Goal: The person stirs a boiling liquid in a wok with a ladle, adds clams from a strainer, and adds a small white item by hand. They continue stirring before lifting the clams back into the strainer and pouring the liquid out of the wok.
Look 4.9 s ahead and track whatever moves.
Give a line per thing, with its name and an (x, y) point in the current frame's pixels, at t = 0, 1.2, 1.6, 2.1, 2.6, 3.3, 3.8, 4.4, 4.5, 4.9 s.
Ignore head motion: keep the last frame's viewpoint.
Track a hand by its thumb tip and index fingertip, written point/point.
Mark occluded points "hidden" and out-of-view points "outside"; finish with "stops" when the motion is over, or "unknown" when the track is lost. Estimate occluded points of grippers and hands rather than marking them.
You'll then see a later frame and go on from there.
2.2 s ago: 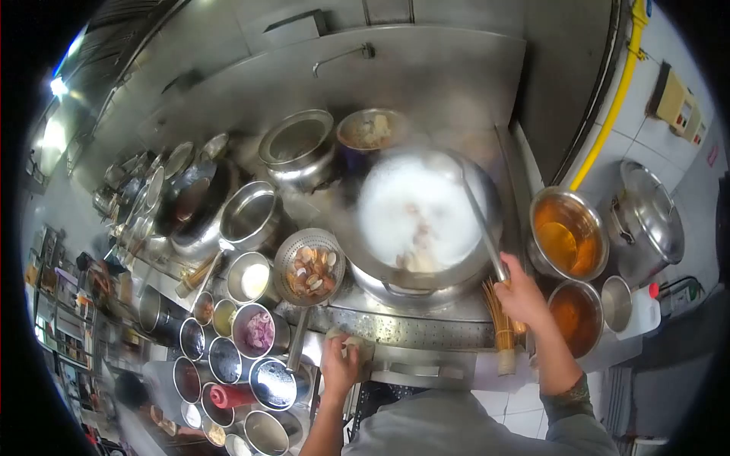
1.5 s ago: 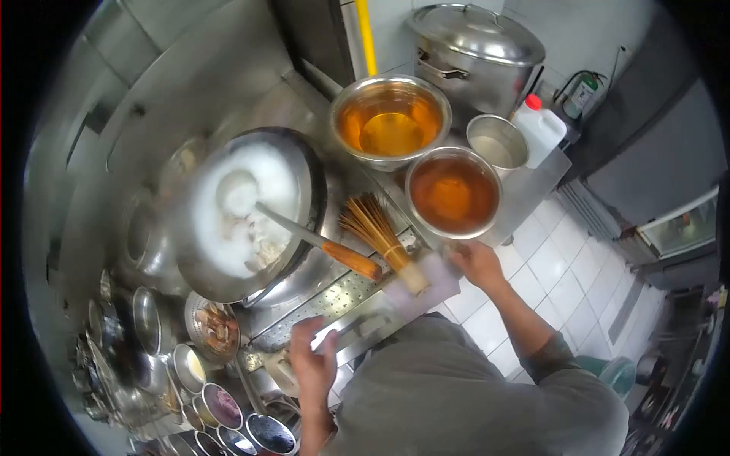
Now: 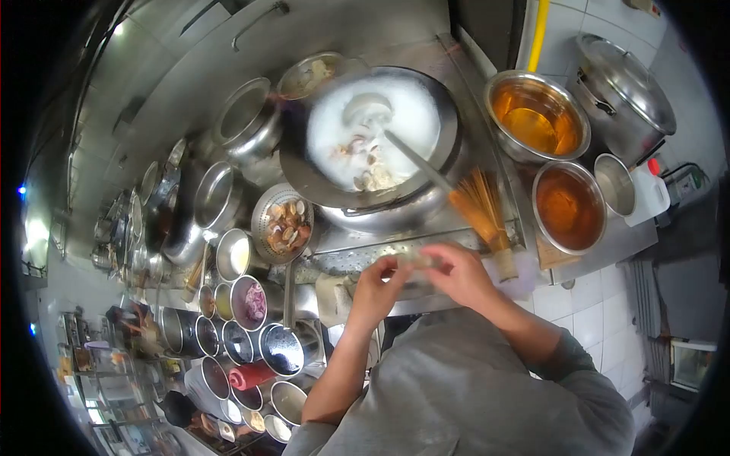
long steel ladle with wooden handle: (413, 156) (413, 156) (413, 156) (409, 155) (419, 111) (406, 169) (410, 172) (410, 175) (410, 183) (399, 182)
small white item: (413, 262) (375, 269) (264, 53) hidden hidden hidden hidden hidden hidden hidden
left hand: (409, 265)/(405, 259) (358, 274)/(365, 273) (267, 138)/(271, 135) (345, 282)/(327, 278) (358, 286)/(340, 284) stops
right hand: (426, 274)/(425, 253) (408, 314)/(400, 308) (447, 342)/(429, 332) (449, 191)/(436, 196) (464, 192)/(466, 155) (460, 224)/(452, 202) (464, 244)/(460, 214) (466, 251)/(464, 223) (470, 249)/(464, 225) (475, 247)/(463, 226)

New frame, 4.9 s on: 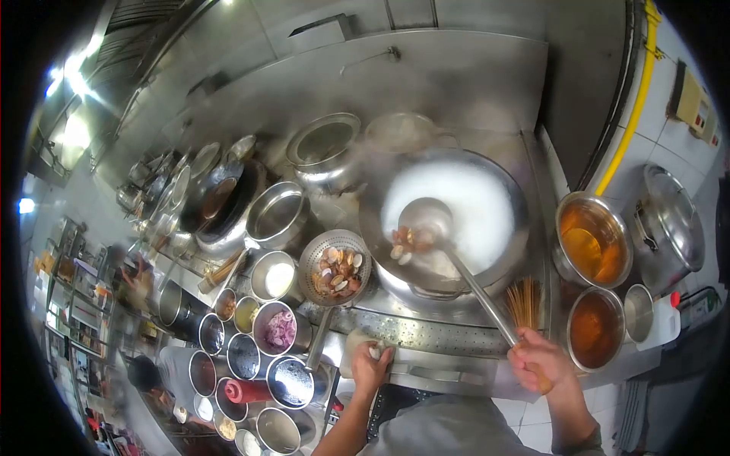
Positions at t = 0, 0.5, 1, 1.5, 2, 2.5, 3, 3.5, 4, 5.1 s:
long steel ladle with wooden handle: (465, 274) (473, 261) (455, 256) (369, 272) (360, 277) (455, 213) (463, 259) (468, 278) (466, 279) (385, 261)
right hand: (521, 353)/(515, 333) (512, 342)/(512, 319) (503, 334)/(499, 314) (431, 352)/(424, 328) (407, 355)/(411, 327) (484, 311)/(489, 280) (504, 325)/(503, 305) (518, 355)/(511, 332) (520, 372)/(520, 342) (437, 350)/(439, 317)

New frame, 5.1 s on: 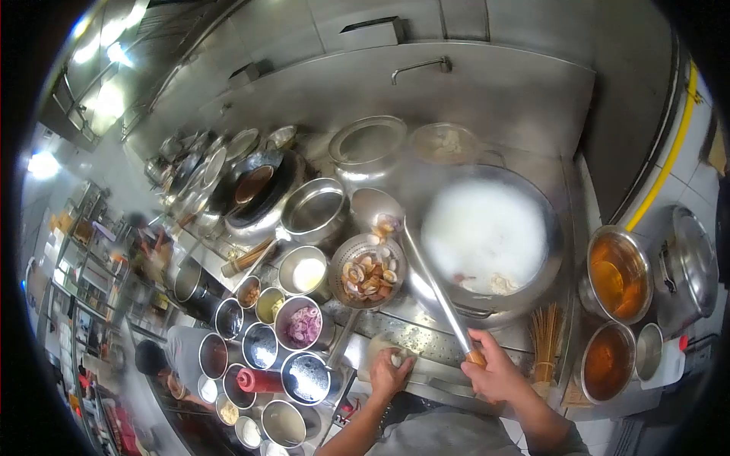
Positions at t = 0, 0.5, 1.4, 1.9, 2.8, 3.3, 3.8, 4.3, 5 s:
long steel ladle with wooden handle: (428, 274) (559, 286) (533, 210) (518, 283) (511, 299) (513, 303) (512, 308) (489, 299) (391, 284)
right hand: (466, 366)/(471, 335) (588, 393)/(595, 359) (535, 281)/(544, 257) (533, 354)/(536, 332) (546, 393)/(546, 366) (546, 394)/(547, 368) (555, 386)/(548, 365) (533, 389)/(529, 367) (420, 379)/(433, 351)

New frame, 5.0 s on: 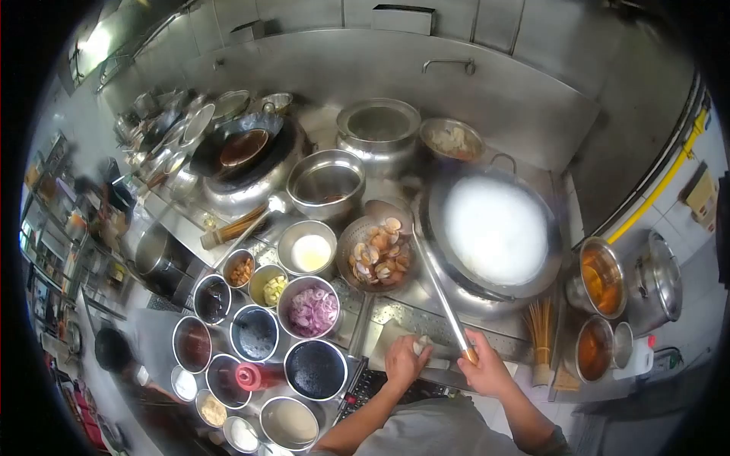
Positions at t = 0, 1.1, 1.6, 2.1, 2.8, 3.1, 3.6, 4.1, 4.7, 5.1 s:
long steel ladle with wooden handle: (429, 268) (541, 254) (539, 261) (545, 287) (547, 297) (553, 306) (528, 290) (506, 276) (433, 283) (538, 249)
left hand: (429, 347)/(417, 338) (391, 324)/(375, 308) (374, 306)/(368, 303) (356, 299)/(351, 302) (371, 294)/(362, 295) (400, 313)/(387, 305) (382, 344)/(362, 324) (373, 338)/(372, 334) (384, 339)/(382, 344) (379, 340)/(380, 342)
right hand: (461, 362)/(468, 334) (551, 318)/(552, 299) (562, 322)/(558, 306) (575, 358)/(571, 340) (575, 374)/(571, 354) (591, 372)/(580, 357) (561, 362)/(553, 344) (548, 346)/(539, 326) (463, 368)/(470, 340) (533, 319)/(543, 297)

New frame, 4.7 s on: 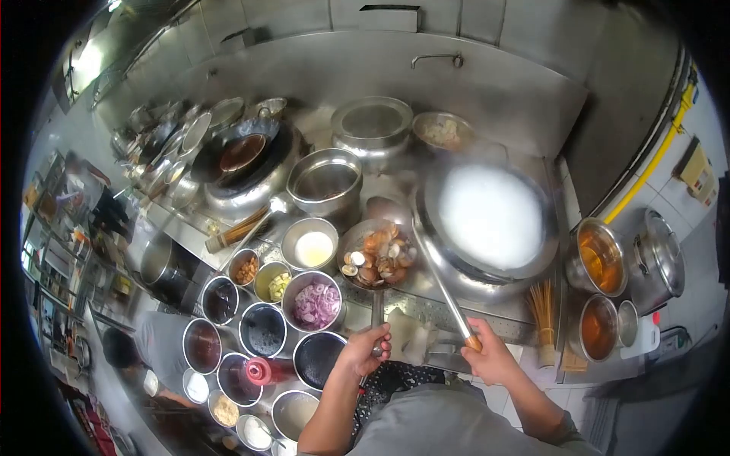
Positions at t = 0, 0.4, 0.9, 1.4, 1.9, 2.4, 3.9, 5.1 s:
long steel ladle with wooden handle: (431, 268) (531, 229) (521, 265) (527, 285) (524, 280) (506, 261) (493, 241) (543, 243)
left hand: (387, 326)/(386, 330) (382, 327)/(383, 329) (377, 325)/(384, 327) (375, 325)/(380, 327) (386, 329)/(386, 328) (395, 336)/(394, 334) (400, 252)/(396, 246) (437, 381)/(433, 375)
right hand: (465, 349)/(471, 322) (532, 298)/(541, 276) (552, 320)/(546, 305) (554, 364)/(553, 340) (553, 361)/(552, 336) (556, 334)/(544, 315) (514, 358)/(521, 322) (551, 309)/(555, 289)

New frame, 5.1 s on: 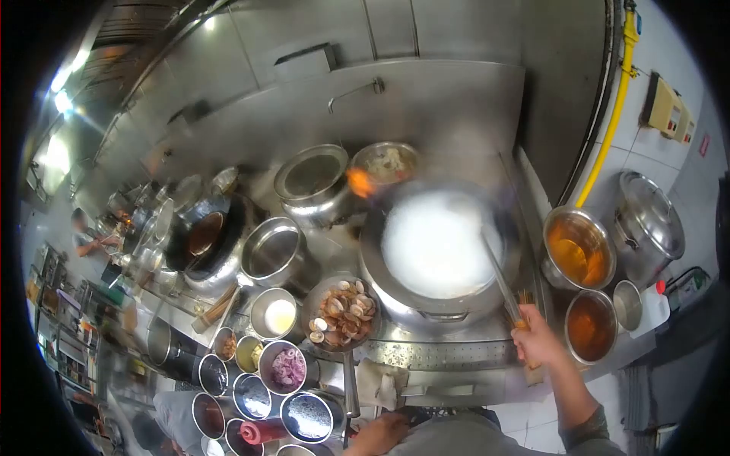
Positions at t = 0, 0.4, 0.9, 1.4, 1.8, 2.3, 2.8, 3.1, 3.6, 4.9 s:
long steel ladle with wooden handle: (494, 266) (475, 300) (499, 309) (492, 308) (443, 309) (405, 281) (490, 264) (502, 281) (465, 313) (459, 292)
perforated steel strainer with clams: (341, 313) (341, 313) (341, 313) (341, 313) (340, 314) (345, 318) (348, 333) (347, 335) (359, 331) (338, 316)
left hand: (407, 424)/(406, 418) (453, 410)/(448, 400) (459, 409)/(453, 401) (401, 426)/(394, 420) (355, 392)/(346, 385) (364, 399)/(365, 390) (372, 414)/(368, 409) (369, 423)/(364, 412) (375, 423)/(372, 410) (352, 406)/(350, 394)
right hand: (515, 335)/(520, 309) (529, 350)/(520, 336) (559, 368)/(548, 346) (555, 375)/(547, 348) (519, 383)/(508, 354) (464, 382)/(464, 346) (516, 341)/(518, 311) (529, 343)/(529, 317) (530, 359)/(515, 343) (496, 342)/(490, 325)

